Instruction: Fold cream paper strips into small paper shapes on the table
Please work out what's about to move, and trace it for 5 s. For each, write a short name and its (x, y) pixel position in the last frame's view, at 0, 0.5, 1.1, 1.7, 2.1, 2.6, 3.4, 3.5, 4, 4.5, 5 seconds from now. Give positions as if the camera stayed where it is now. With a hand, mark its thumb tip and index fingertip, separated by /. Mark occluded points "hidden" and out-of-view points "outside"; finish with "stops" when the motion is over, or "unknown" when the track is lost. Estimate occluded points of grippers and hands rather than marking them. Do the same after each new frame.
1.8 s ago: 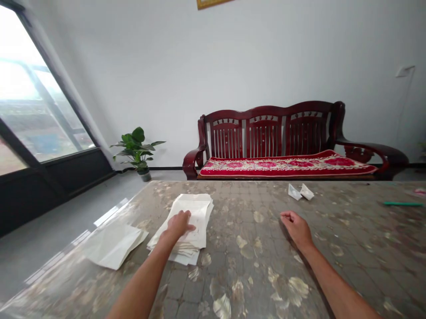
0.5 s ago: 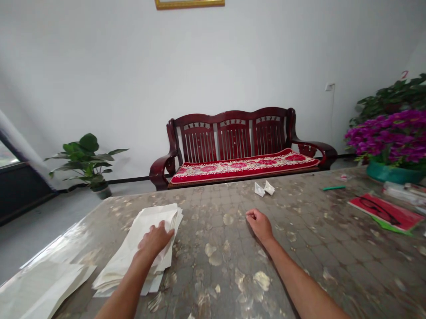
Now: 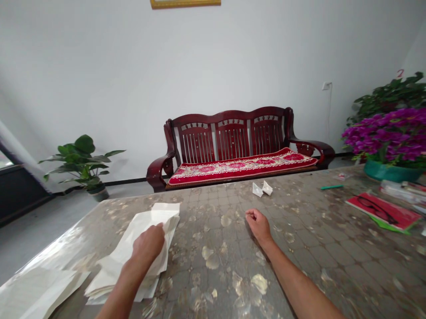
cream paper sheet: (146, 237) (226, 233) (235, 232) (235, 220) (233, 218) (234, 220) stops
left hand: (159, 232)/(164, 230) (232, 248)/(239, 237) (210, 255)/(221, 239) (210, 228)/(213, 232) (209, 222)/(206, 232) (211, 224)/(206, 233) (209, 226)/(206, 228) (208, 225)/(209, 219) (226, 224)/(220, 222) (231, 227)/(229, 214) (229, 229)/(225, 215)
right hand: (248, 217)/(245, 213) (256, 231)/(243, 223) (260, 233)/(255, 232) (257, 218)/(258, 222) (257, 217)/(260, 221) (259, 217)/(262, 221) (260, 214)/(260, 217) (260, 214)/(260, 217) (260, 214)/(261, 217) (239, 221)/(234, 209) (248, 223)/(247, 211)

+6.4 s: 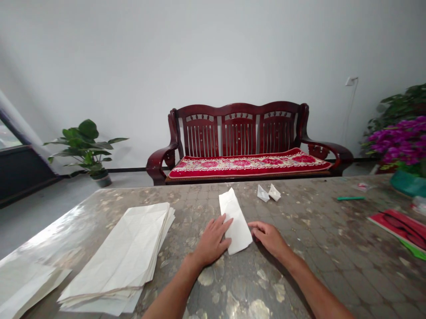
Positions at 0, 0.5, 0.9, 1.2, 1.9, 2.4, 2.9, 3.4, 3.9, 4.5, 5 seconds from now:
cream paper sheet: (234, 222) (231, 229) (235, 233) (237, 237) (233, 231) (231, 220) (230, 221) (231, 221) (232, 219) (231, 217) (231, 221)
left hand: (228, 240)/(232, 221) (213, 226)/(224, 203) (223, 224)/(229, 225) (215, 239)/(221, 242) (214, 241)/(220, 241) (213, 228)/(209, 238) (212, 232)/(208, 237) (214, 227)/(225, 211) (231, 229)/(228, 227) (231, 229)/(229, 214) (222, 224)/(220, 211)
right hand: (254, 231)/(245, 226) (243, 240)/(236, 243) (245, 241)/(241, 244) (254, 234)/(245, 228) (252, 237)/(246, 234) (254, 221)/(256, 231) (252, 222)/(254, 229) (251, 221)/(254, 228) (253, 221)/(255, 228) (230, 217)/(227, 211) (242, 218)/(242, 206)

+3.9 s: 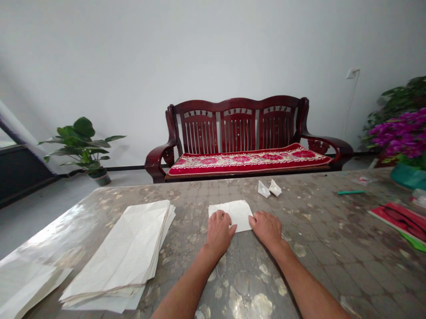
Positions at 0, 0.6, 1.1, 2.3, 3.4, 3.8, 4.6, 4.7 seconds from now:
cream paper sheet: (233, 215) (232, 213) (232, 217) (236, 223) (227, 223) (227, 223) (237, 224) (234, 221)
left hand: (232, 224)/(229, 223) (232, 225)/(230, 210) (223, 220)/(221, 207) (227, 241)/(234, 230) (226, 255)/(232, 245) (226, 255)/(232, 244) (224, 243)/(230, 235) (224, 247)/(229, 236)
right hand: (254, 216)/(257, 223) (231, 213)/(227, 207) (243, 214)/(242, 202) (244, 246)/(240, 247) (241, 224)/(245, 225) (241, 224)/(242, 210) (248, 228)/(244, 228) (242, 233)/(239, 237)

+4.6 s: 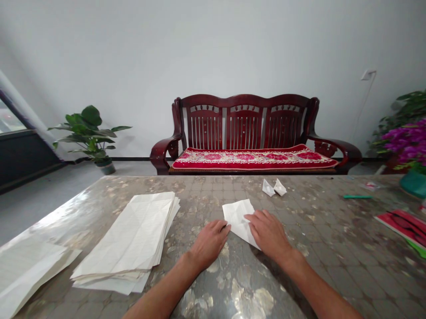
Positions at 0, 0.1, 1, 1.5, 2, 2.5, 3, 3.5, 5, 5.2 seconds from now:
cream paper sheet: (241, 220) (238, 217) (247, 226) (249, 232) (251, 234) (251, 236) (251, 236) (248, 232) (242, 223) (241, 222)
left hand: (227, 237)/(233, 229) (227, 240)/(232, 231) (230, 247)/(236, 235) (229, 244)/(235, 236) (230, 247)/(235, 236) (230, 247)/(235, 236) (230, 242)/(235, 237) (233, 230)/(232, 234) (239, 245)/(238, 246) (238, 249)/(241, 244)
right hand: (251, 224)/(248, 224) (245, 229)/(242, 232) (236, 212)/(231, 205) (246, 214)/(242, 218) (249, 215)/(242, 220) (251, 217)/(243, 223) (250, 218)/(244, 226) unknown

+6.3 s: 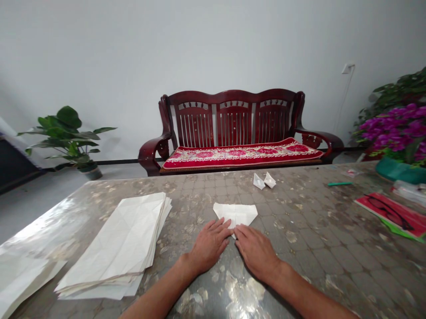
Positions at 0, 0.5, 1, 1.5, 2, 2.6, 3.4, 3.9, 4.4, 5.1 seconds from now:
left hand: (227, 242)/(236, 232) (218, 214)/(221, 203) (233, 243)/(240, 228) (232, 234)/(239, 229) (234, 238)/(238, 230) (231, 217)/(233, 209) (220, 216)/(220, 218) (224, 223)/(221, 222) (233, 232)/(237, 218) (234, 234)/(237, 217)
right hand: (239, 242)/(233, 234) (239, 242)/(232, 233) (248, 228)/(239, 229) (256, 208)/(249, 205) (253, 212)/(248, 211) (245, 213)/(244, 214) (249, 216)/(247, 219) (255, 220)/(252, 220) (259, 220)/(252, 221) (235, 234)/(234, 217)

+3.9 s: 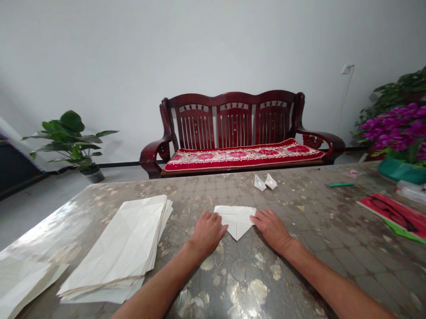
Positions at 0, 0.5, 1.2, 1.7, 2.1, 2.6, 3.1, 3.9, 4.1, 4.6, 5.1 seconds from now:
cream paper sheet: (236, 220) (238, 219) (237, 218) (237, 218) (237, 219) (236, 221) (236, 221) (236, 225) (238, 209) (237, 220) (234, 216)
left hand: (225, 225)/(222, 225) (234, 234)/(238, 220) (235, 236)/(238, 219) (235, 236)/(237, 219) (235, 236)/(237, 219) (222, 232)/(224, 218) (228, 221)/(231, 205) (226, 213)/(226, 214) (227, 210)/(226, 214) (229, 233)/(229, 232) (222, 224)/(219, 229)
right hand: (256, 222)/(253, 222) (260, 222)/(253, 223) (236, 236)/(234, 219) (235, 236)/(235, 219) (237, 236)/(239, 219) (251, 228)/(249, 218) (249, 221)/(244, 203) (251, 216)/(249, 217) (251, 207)/(250, 211) (250, 227)/(248, 228) (248, 214)/(251, 219)

